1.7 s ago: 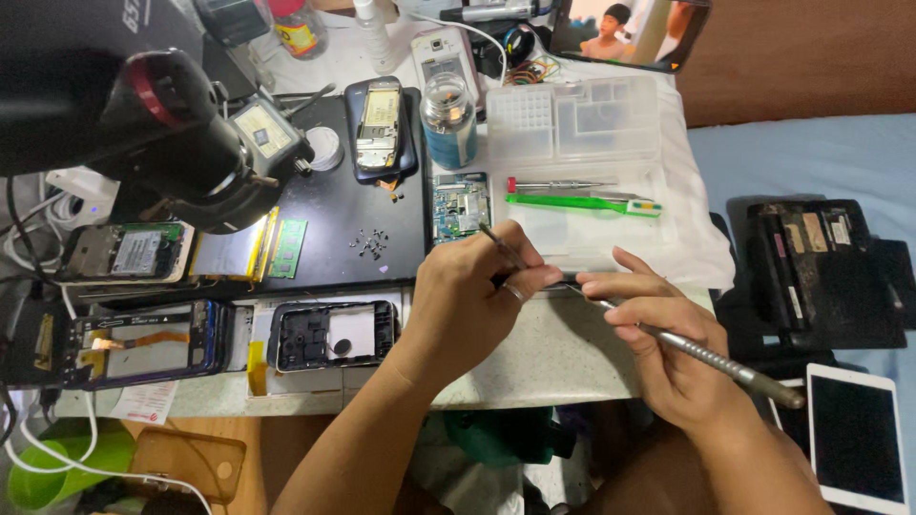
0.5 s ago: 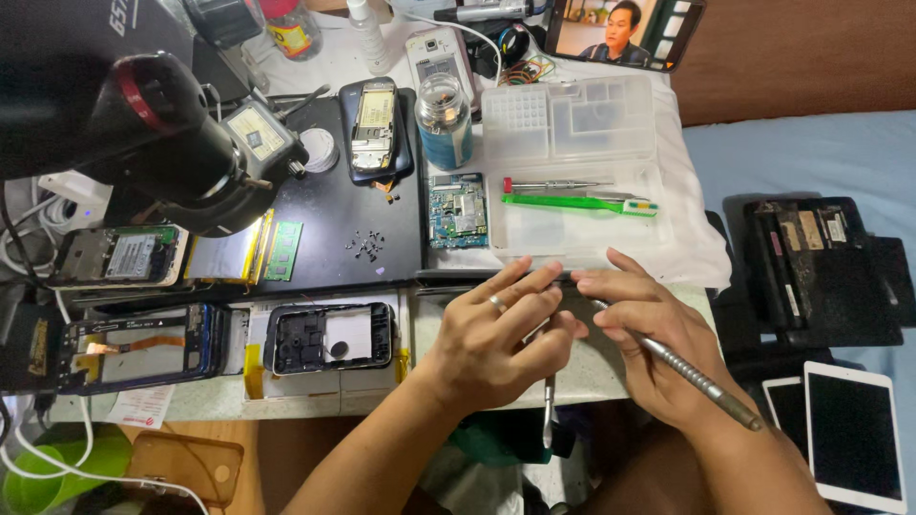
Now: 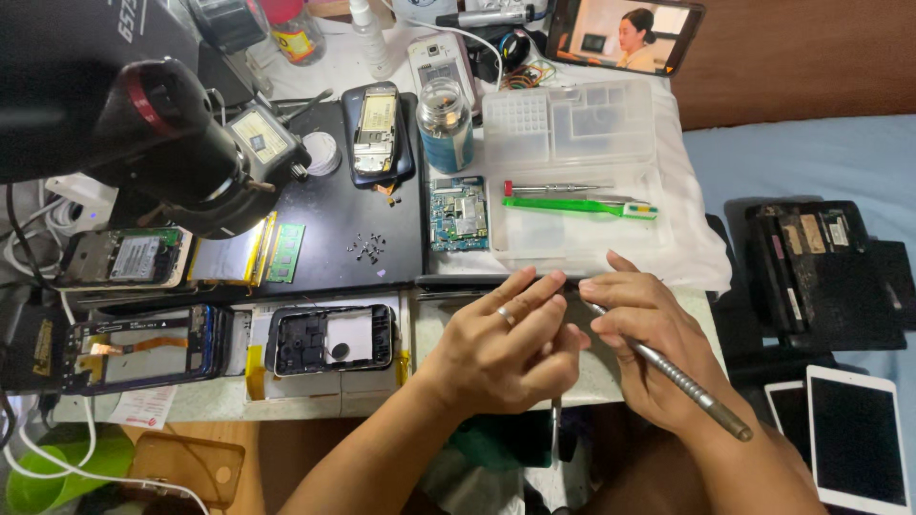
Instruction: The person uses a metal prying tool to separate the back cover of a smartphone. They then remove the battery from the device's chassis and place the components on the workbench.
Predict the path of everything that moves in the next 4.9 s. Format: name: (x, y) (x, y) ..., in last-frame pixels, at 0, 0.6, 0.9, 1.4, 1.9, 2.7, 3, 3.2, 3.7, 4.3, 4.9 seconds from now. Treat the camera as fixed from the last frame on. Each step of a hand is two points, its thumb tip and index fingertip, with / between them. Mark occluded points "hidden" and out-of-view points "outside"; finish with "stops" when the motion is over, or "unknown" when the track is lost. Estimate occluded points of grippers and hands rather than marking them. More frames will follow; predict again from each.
dark grey tablet back cover: hidden hidden hidden hidden hidden hidden hidden hidden (472, 283) (453, 279) (440, 280)
thin flat metal prying tool: (555, 401) (516, 357) (540, 306) (553, 235) (541, 261) (532, 369) (545, 393) (574, 407) (584, 398) (581, 312) (557, 227)
silver craft knife with ribbed handle: (673, 372) (677, 369) (681, 367) (694, 373) (733, 372) (686, 399) (687, 394) (695, 389) (707, 375) (719, 368) (725, 363)
left hand: (568, 333)/(548, 351) (558, 311)/(561, 310) (578, 297)/(554, 290) (582, 268)/(557, 251) (581, 275)/(552, 273) (589, 332)/(570, 324) (589, 337)/(560, 342) (596, 318)/(571, 339) (603, 322)/(584, 327) (607, 295)/(593, 292) (596, 266)/(574, 246)
right hand: (598, 324)/(602, 319) (601, 323)/(604, 316) (605, 323)/(605, 316) (613, 322)/(612, 313) (649, 328)/(644, 323) (615, 329)/(622, 325) (615, 333)/(623, 327) (620, 327)/(627, 322) (624, 320)/(630, 312) (635, 310)/(637, 306) (642, 312)/(644, 303)

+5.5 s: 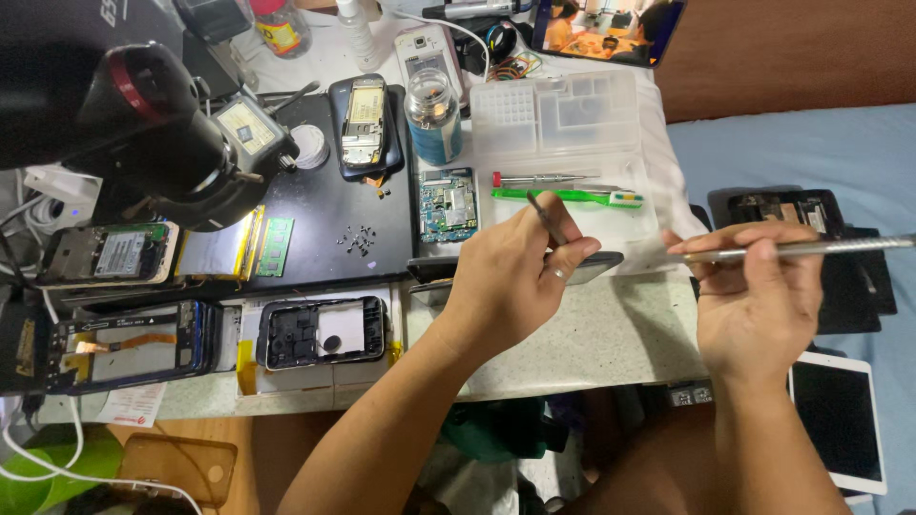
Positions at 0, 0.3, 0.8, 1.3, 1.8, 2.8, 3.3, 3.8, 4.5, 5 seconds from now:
black tablet body with screen, green board and battery: (518, 267) (516, 288) (520, 297) (517, 276) (537, 265) (526, 272) (529, 283) (547, 279) (638, 258) (638, 264)
dark grey tablet back cover: (444, 263) (448, 284) (456, 292) (448, 274) (537, 258) (522, 247) (516, 251) (523, 277) (592, 274) (572, 275)
thin flat metal prying tool: (548, 223) (596, 318) (608, 346) (589, 261) (516, 308) (378, 261) (365, 262) (310, 265) (558, 232) (550, 215)
silver craft knife with ribbed handle: (794, 249) (646, 249) (564, 220) stops
left hand: (589, 247)/(562, 235) (600, 305)/(581, 296) (606, 319)/(599, 311) (595, 275)/(577, 258) (540, 282)/(531, 280) (431, 261)/(420, 264) (437, 259)/(428, 261) (392, 240)/(414, 234) (625, 357)/(578, 181) (615, 339)/(565, 204)
right hand: (759, 242)/(741, 243) (638, 265)/(648, 252) (592, 234)/(600, 192) (621, 253)/(608, 245) (588, 257)/(581, 248) (480, 311)/(443, 288) (471, 362)/(451, 325) (535, 353)/(623, 198) (651, 310)/(679, 168) (673, 305)/(679, 176)

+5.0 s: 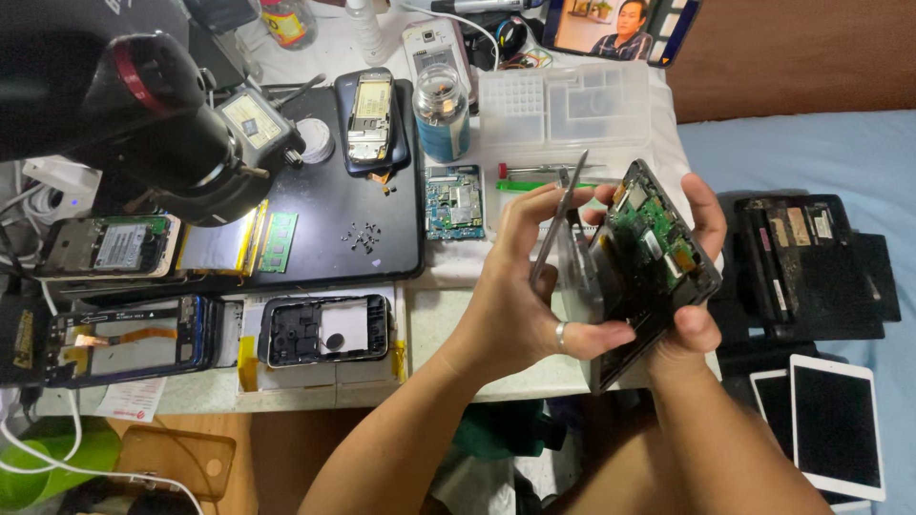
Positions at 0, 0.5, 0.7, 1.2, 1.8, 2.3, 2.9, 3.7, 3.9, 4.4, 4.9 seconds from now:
black tablet body with screen, green board and battery: (647, 269) (624, 273) (610, 273) (642, 284) (624, 290) (646, 286) (620, 291) (570, 322) (569, 321) (573, 336) (570, 316)
dark grey tablet back cover: (580, 279) (551, 282) (556, 282) (565, 290) (567, 291) (562, 294) (577, 292) (530, 312) (543, 296) (563, 299) (557, 297)
thin flat metal prying tool: (558, 217) (522, 232) (525, 237) (538, 238) (551, 248) (542, 247) (565, 237) (493, 273) (474, 284) (493, 295) (469, 317)
left hand: (623, 344)/(574, 207) (578, 351)/(547, 204) (584, 360)/(550, 210) (596, 374)/(556, 227) (610, 385)/(568, 229) (605, 390)/(556, 227) (609, 388)/(565, 230) (495, 362)/(517, 233) (484, 317)/(509, 278) (498, 334)/(519, 311) (499, 357)/(504, 339)
right hand: (683, 311)/(688, 180) (652, 325)/(676, 188) (625, 334)/(665, 200) (655, 362)/(689, 243) (636, 357)/(681, 235) (688, 344)/(700, 231) (622, 382)/(673, 265) (541, 396)/(611, 295) (523, 399)/(548, 355) (524, 411)/(537, 386) (660, 308)/(727, 245)

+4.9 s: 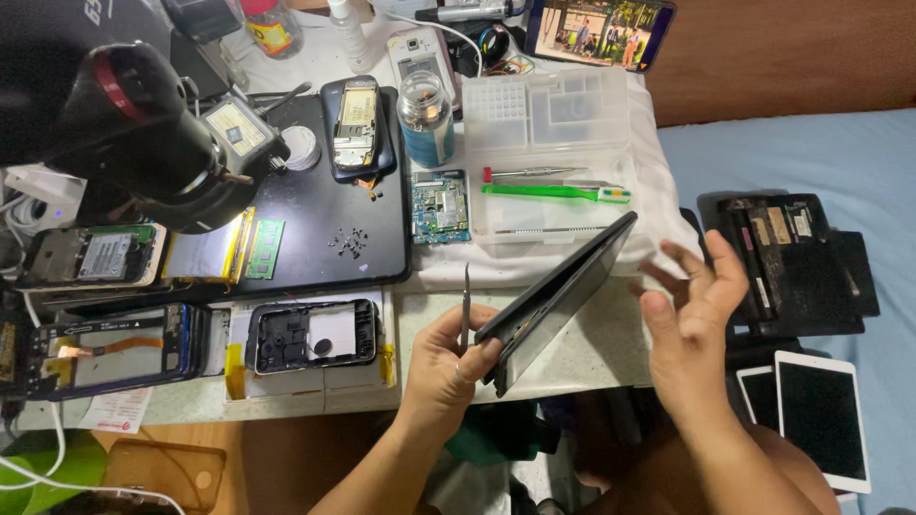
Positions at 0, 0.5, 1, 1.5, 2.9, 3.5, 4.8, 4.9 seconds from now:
black tablet body with screen, green board and battery: (564, 305) (610, 348) (641, 304) (585, 264) (569, 290) (580, 290) (555, 299) (554, 300)
dark grey tablet back cover: (551, 286) (600, 320) (629, 284) (572, 251) (578, 241) (589, 245) (604, 268) (602, 268)
thin flat metal prying tool: (465, 308) (509, 362) (508, 363) (509, 318) (412, 321) (432, 352) (421, 245) (407, 238)
left hand: (496, 346)/(500, 329) (558, 416)/(543, 355) (546, 408)/(542, 335) (547, 313)/(542, 263) (481, 284)/(470, 264) (491, 283)/(485, 267) (477, 246)/(472, 242) (470, 241)/(465, 237)
right hand: (651, 293)/(714, 233) (648, 289)/(680, 246) (614, 314)/(766, 204) (542, 332)/(675, 202) (527, 338)/(548, 292) (524, 341)/(528, 302) (515, 342)/(506, 289) (513, 342)/(506, 290)

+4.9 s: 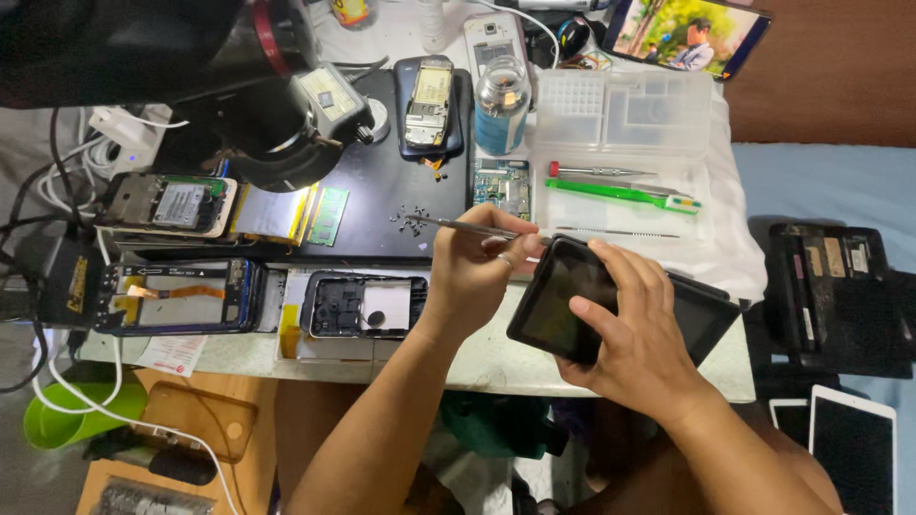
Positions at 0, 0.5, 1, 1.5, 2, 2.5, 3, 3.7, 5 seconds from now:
black tablet body with screen, green board and battery: (615, 309) (626, 309) (611, 314) (609, 308) (606, 314) (601, 318) (594, 305) (790, 305) (787, 340)
dark grey tablet back cover: (673, 283) (681, 288) hidden hidden hidden (545, 300) (557, 290) (583, 329) (566, 362)
thin flat metal prying tool: (469, 227) (499, 277) (480, 235) (472, 285) (466, 277) (460, 278) (457, 276) (453, 317) (473, 396)
left hand: (533, 238)/(528, 234) (540, 251)/(534, 250) (539, 245)/(532, 243) (526, 286)/(515, 289) (510, 290)/(503, 289) (516, 293)/(509, 293) (525, 284)/(520, 280) (499, 313)/(493, 309) (556, 435)/(554, 423)
right hand: (560, 346)/(575, 293) (555, 354)/(564, 289) (549, 373)/(576, 266) (546, 365)/(579, 260) (547, 376)/(580, 263) (541, 376)/(575, 252) (543, 371)/(613, 257) (874, 339)/(875, 244) (904, 358)/(862, 298)

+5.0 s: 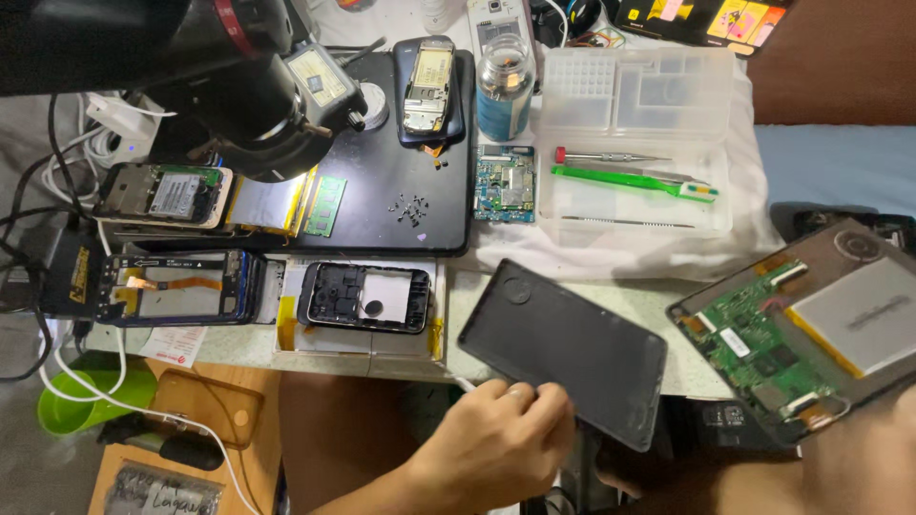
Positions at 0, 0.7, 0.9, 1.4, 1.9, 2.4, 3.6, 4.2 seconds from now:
black tablet body with screen, green board and battery: (801, 329) (663, 326) (651, 321) stops
dark grey tablet back cover: (563, 352) (370, 375) (320, 376) (294, 436) (316, 448) (355, 384) (359, 363) (356, 365)
thin flat metal prying tool: (467, 386) (270, 446) (222, 458) outside outside (277, 419) (346, 417) hidden
black phone frame with white panel: (366, 298) (366, 298) (366, 298) (366, 298) (366, 298) (366, 298) (377, 262) (370, 263)
dark blue-grey phone casing: hidden hidden hidden hidden hidden (351, 315) (333, 293) (332, 298)
left hand: (551, 426)/(548, 414) (351, 469)/(367, 429) (309, 478)/(319, 430) outside/(285, 497) outside/(308, 497) (349, 442)/(362, 393) (355, 392)/(359, 364) (310, 358)/(270, 312)
right hand: outside/(885, 284) (797, 315)/(797, 309) (719, 329)/(723, 336) (440, 363)/(428, 350) (433, 369)/(426, 353) (439, 367)/(427, 360) (436, 379)/(423, 327) (408, 331)/(414, 267)

